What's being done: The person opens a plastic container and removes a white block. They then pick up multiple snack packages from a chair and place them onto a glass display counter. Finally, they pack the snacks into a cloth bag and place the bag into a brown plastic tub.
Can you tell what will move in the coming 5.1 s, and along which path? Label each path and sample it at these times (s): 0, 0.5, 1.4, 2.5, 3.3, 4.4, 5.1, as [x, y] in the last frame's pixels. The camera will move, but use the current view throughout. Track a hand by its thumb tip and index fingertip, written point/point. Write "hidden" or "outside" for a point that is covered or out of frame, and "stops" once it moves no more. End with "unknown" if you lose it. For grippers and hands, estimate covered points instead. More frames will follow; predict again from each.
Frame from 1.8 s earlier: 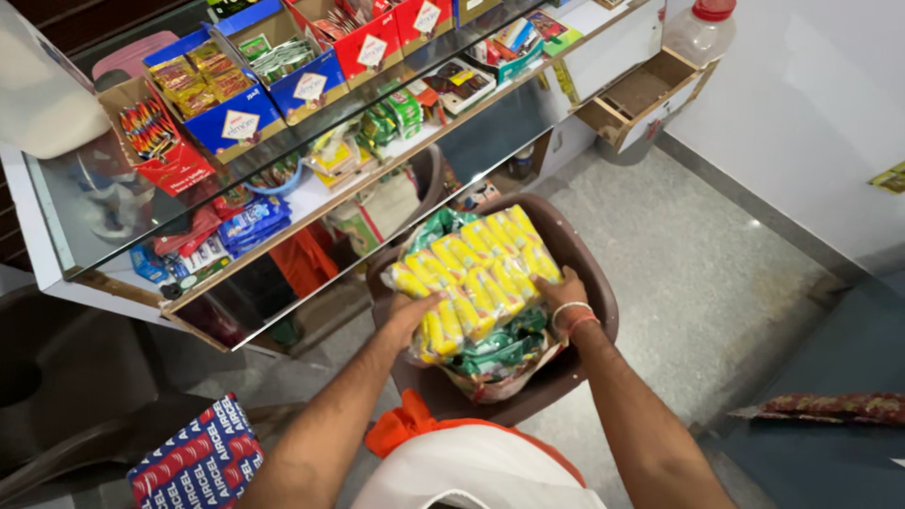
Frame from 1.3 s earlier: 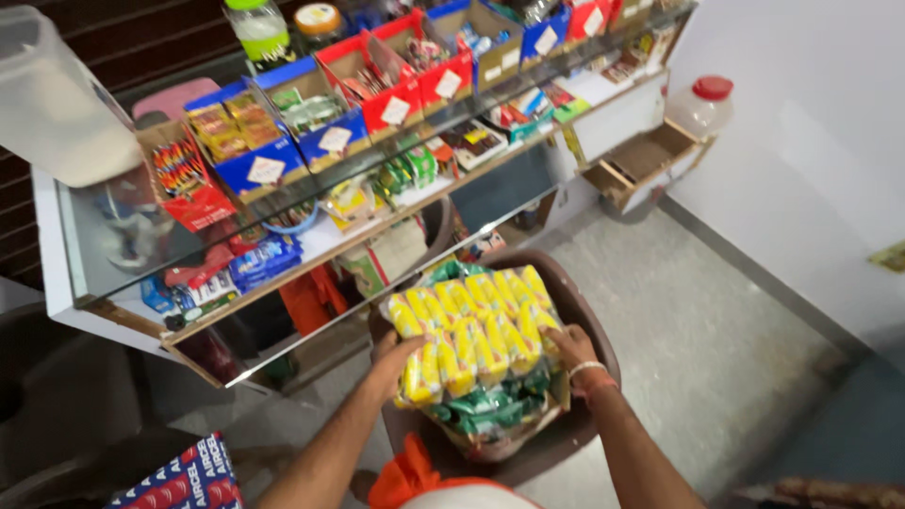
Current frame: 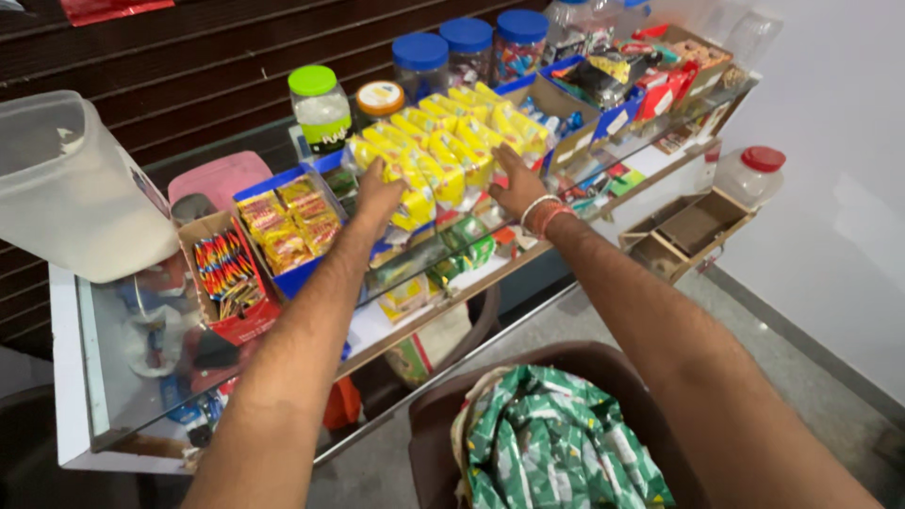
yellow snack multipack: [445, 153] [379, 169] stops
bundle of green snack packets: [559, 445] [559, 445] [531, 412] [521, 411] [527, 415] [504, 247] [390, 91]
left hand: [404, 184]/[387, 158] [433, 248]/[425, 223] [479, 407]/[464, 401] [503, 430]/[472, 426] [504, 440]/[481, 439] [468, 268]/[435, 269] [365, 104]/[344, 109]
right hand: [490, 189]/[494, 147] [535, 298]/[542, 258] [586, 420]/[607, 378] [566, 446]/[592, 415] [583, 446]/[592, 433] [581, 259]/[591, 255] [483, 93]/[495, 95]

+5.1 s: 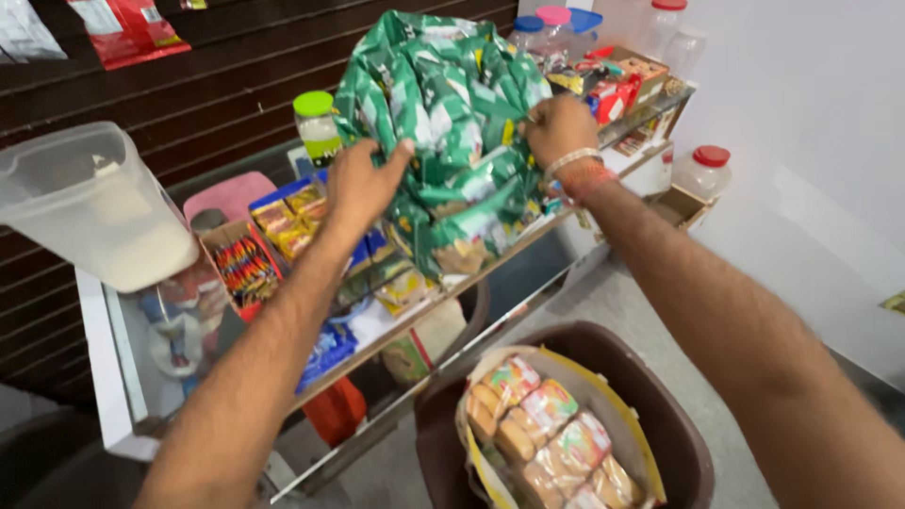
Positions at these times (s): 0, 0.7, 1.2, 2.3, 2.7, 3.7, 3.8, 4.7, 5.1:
bundle of green snack packets: [445, 134] [416, 88] hidden hidden hidden hidden hidden hidden hidden
clear pack of toast rusks: [568, 460] [568, 460] [568, 460] [568, 460] [568, 460] [548, 440] [545, 437] [540, 435] [548, 442]
clear pack of toast rusks: [608, 488] [608, 488] [608, 488] [556, 490] [563, 496] [564, 470] [568, 472] [581, 457] [591, 460]
left hand: [411, 144]/[384, 149] [400, 127]/[367, 87] [492, 298]/[479, 268] [525, 493]/[530, 503] [532, 508]/outside [521, 458]/[517, 457] [514, 458]/[510, 459] [515, 460]/[492, 445] [516, 466]/[505, 470]
right hand: [522, 126]/[534, 128] [479, 116]/[488, 71] [524, 325]/[535, 289] [573, 478]/[588, 459] [582, 474]/[593, 454] [577, 437]/[593, 418] [578, 443]/[600, 426] [574, 460]/[578, 451] [575, 456]/[579, 457]

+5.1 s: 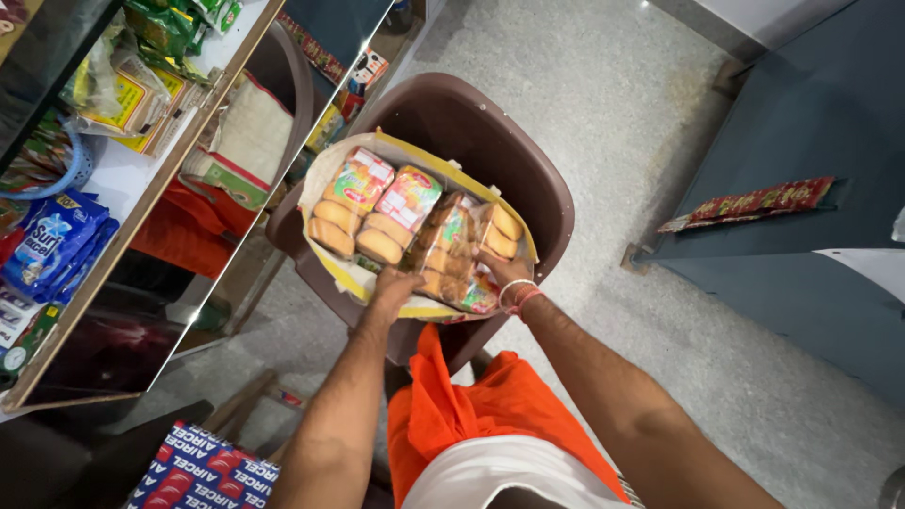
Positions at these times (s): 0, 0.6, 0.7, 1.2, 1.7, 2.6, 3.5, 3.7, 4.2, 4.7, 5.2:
clear pack of toast rusks: [444, 247] [437, 254] [435, 278] [358, 249] [20, 196] outside outside outside hidden outside outside
clear pack of toast rusks: [491, 252] [482, 257] [481, 262] [427, 219] [38, 187] hidden outside hidden hidden outside outside
left hand: [426, 277]/[416, 284] [441, 282]/[429, 275] [435, 279]/[432, 277] [338, 296]/[343, 287] [85, 300]/[96, 273] outside outside outside outside outside outside
right hand: [474, 252]/[481, 252] [482, 259]/[484, 253] [487, 259]/[481, 255] [458, 202]/[436, 198] [221, 130]/[185, 125] outside outside outside unknown

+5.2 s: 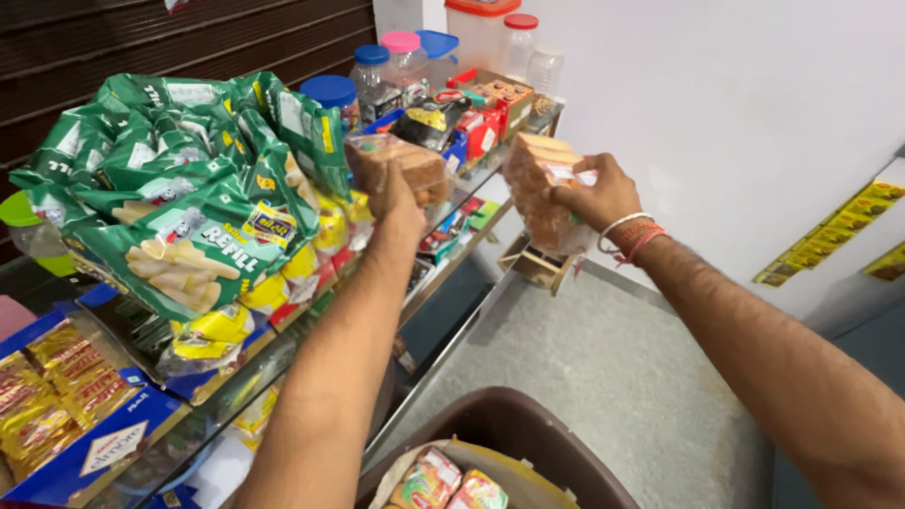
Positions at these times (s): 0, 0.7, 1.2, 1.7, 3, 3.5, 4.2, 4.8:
clear pack of toast rusks: [400, 170] [393, 166] [393, 166] [398, 148] hidden hidden hidden hidden
clear pack of toast rusks: [549, 191] [484, 146] [444, 116] [456, 95] hidden hidden hidden hidden
clear pack of toast rusks: [424, 484] [424, 484] [424, 484] [424, 484] [424, 484] [406, 497] outside outside
clear pack of toast rusks: [478, 495] [478, 495] [478, 495] [478, 495] [478, 495] outside outside outside
left hand: [394, 160]/[390, 180] [466, 156]/[486, 182] [445, 111]/[465, 140] [447, 187]/[433, 161] [489, 409]/[480, 368] outside/[393, 499] outside outside
right hand: [554, 194]/[584, 169] [493, 162]/[519, 127] [496, 122]/[493, 140] [492, 87]/[505, 98] [495, 388]/[498, 359] outside/[505, 486] outside outside

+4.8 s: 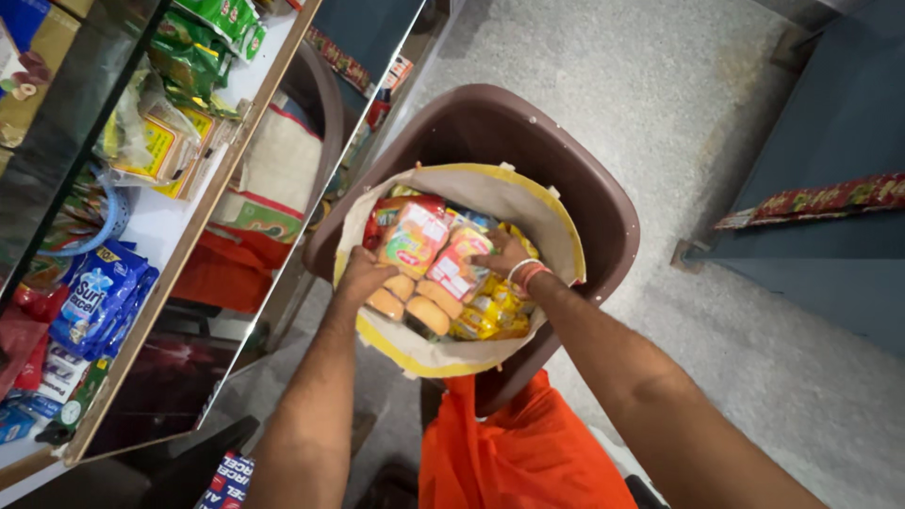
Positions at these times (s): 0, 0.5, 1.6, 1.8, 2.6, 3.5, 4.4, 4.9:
clear pack of toast rusks: [404, 257] [407, 275] [396, 255] [335, 192] outside hidden hidden outside
clear pack of toast rusks: [450, 279] [455, 300] [533, 231] [527, 148] outside outside outside hidden
left hand: [397, 270]/[372, 255] [400, 284]/[367, 265] [385, 254]/[394, 236] [343, 200]/[374, 190] outside outside outside [336, 6]/outside
right hand: [470, 260]/[487, 233] [475, 278]/[491, 254] [587, 212]/[575, 215] [595, 156]/[567, 156] outside outside outside outside

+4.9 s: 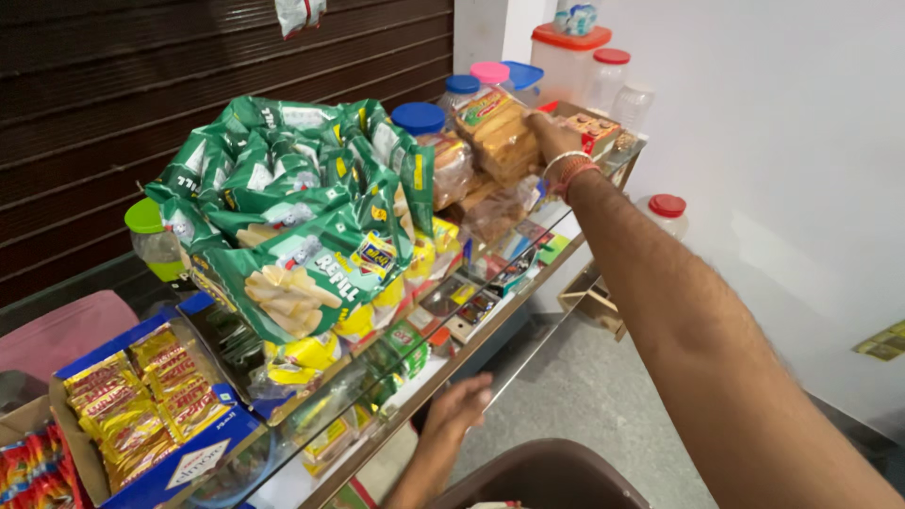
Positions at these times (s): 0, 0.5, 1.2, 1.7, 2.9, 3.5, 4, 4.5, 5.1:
left hand: [483, 397]/[489, 381] [460, 433]/[471, 419] outside/[469, 501] outside outside outside outside outside outside
right hand: [531, 114]/[534, 127] [528, 122]/[533, 134] [503, 468]/[502, 447] outside outside outside outside outside outside

